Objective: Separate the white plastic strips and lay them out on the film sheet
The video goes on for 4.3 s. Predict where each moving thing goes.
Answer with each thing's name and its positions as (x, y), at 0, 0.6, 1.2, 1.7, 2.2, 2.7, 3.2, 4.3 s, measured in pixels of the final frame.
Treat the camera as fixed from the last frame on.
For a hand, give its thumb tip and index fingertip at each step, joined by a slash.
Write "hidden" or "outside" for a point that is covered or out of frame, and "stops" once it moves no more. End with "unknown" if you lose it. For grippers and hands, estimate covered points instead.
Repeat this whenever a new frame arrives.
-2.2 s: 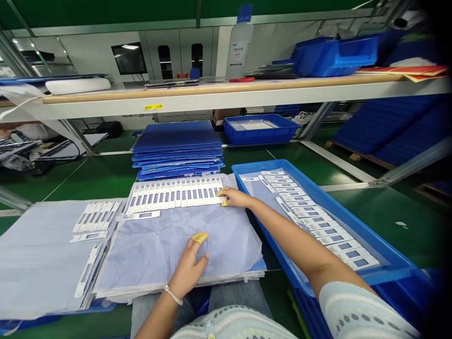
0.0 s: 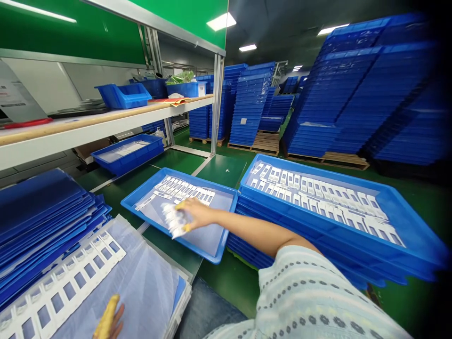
pair of white plastic strips: (177, 220) outside outside hidden hidden hidden outside (123, 243)
pair of white plastic strips: (169, 218) outside hidden hidden hidden hidden outside outside
right hand: (184, 232)/(175, 211) outside outside outside outside outside outside (137, 253)/(130, 249)

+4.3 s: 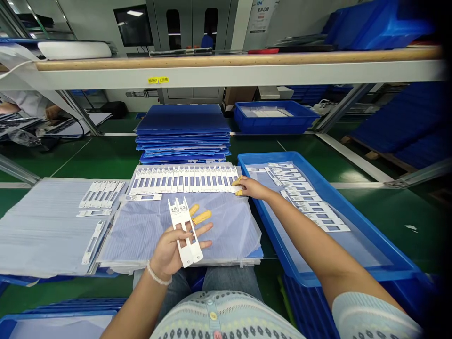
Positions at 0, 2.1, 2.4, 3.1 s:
pair of white plastic strips: (234, 180) (211, 187) stops
pair of white plastic strips: (186, 233) (174, 245) (180, 235) (177, 202)
left hand: (193, 233)/(190, 204) (179, 249)/(199, 204) (191, 244)/(195, 199) (170, 227)/(157, 210)

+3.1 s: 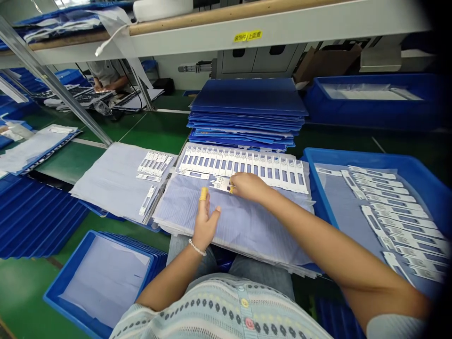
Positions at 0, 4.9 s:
left hand: (220, 207)/(207, 188) (287, 199)/(282, 184)

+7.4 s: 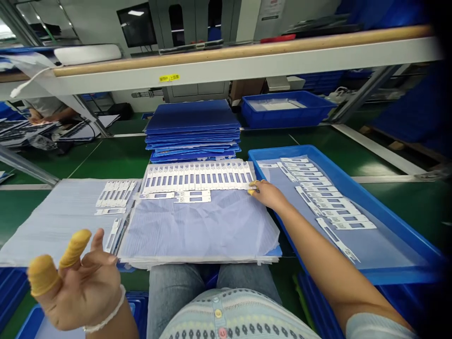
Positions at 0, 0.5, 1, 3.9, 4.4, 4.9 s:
pair of white plastic strips: (247, 175) (246, 176) (229, 175) (240, 174) stops
pair of white plastic strips: (352, 222) hidden hidden (359, 214) (361, 214) (362, 205)
pair of white plastic strips: (342, 211) hidden hidden (351, 201) (354, 202) (351, 197)
right hand: (251, 190)/(250, 185) (244, 184)/(249, 184) (223, 186)/(222, 177) (353, 218)/(351, 210) (341, 210)/(340, 205) (351, 213)/(349, 198)

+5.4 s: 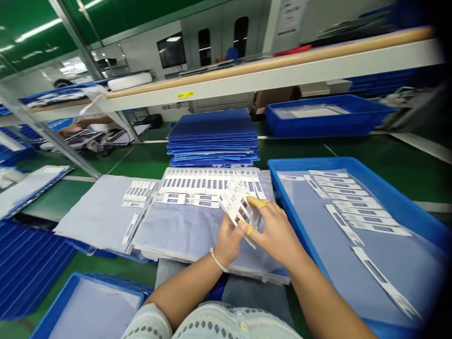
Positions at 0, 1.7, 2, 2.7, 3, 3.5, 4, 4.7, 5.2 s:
pair of white plastic strips: (240, 209) (214, 218) (218, 223) (211, 222) (214, 227) (216, 223) (239, 201) (237, 207) (237, 203)
pair of white plastic strips: (230, 202) (180, 227) (180, 227) (181, 227) (185, 233) (197, 228) (192, 231) (192, 233) (190, 235)
left hand: (245, 224)/(244, 204) (177, 226)/(202, 201) unknown
right hand: (246, 220)/(246, 200) (230, 263)/(224, 226) (234, 266)/(225, 225) (221, 267)/(217, 250) (222, 268)/(210, 246) (222, 227)/(222, 223) (250, 208)/(249, 205) (250, 210)/(244, 208) (248, 205)/(243, 203)

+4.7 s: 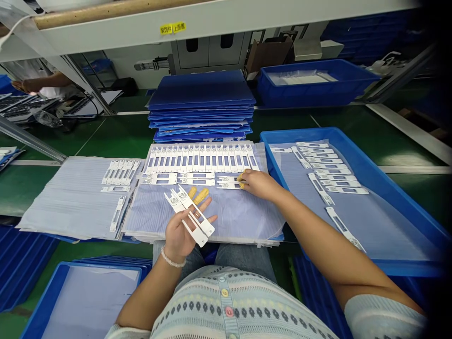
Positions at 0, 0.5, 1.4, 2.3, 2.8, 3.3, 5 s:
pair of white plastic strips: (190, 216) (189, 218) (192, 217) (198, 216) (183, 213) (149, 208) (141, 197)
left hand: (188, 206)/(191, 189) (168, 198)/(194, 188) (180, 201)/(198, 187) (204, 226)/(211, 184) (186, 226)/(193, 197) (129, 229)/(118, 215) unknown
right hand: (244, 185)/(239, 183) (244, 181)/(238, 178) (241, 181)/(237, 177) (219, 246)/(208, 218) (200, 239)/(188, 237) (146, 229)/(145, 220) (323, 179)/(326, 179)

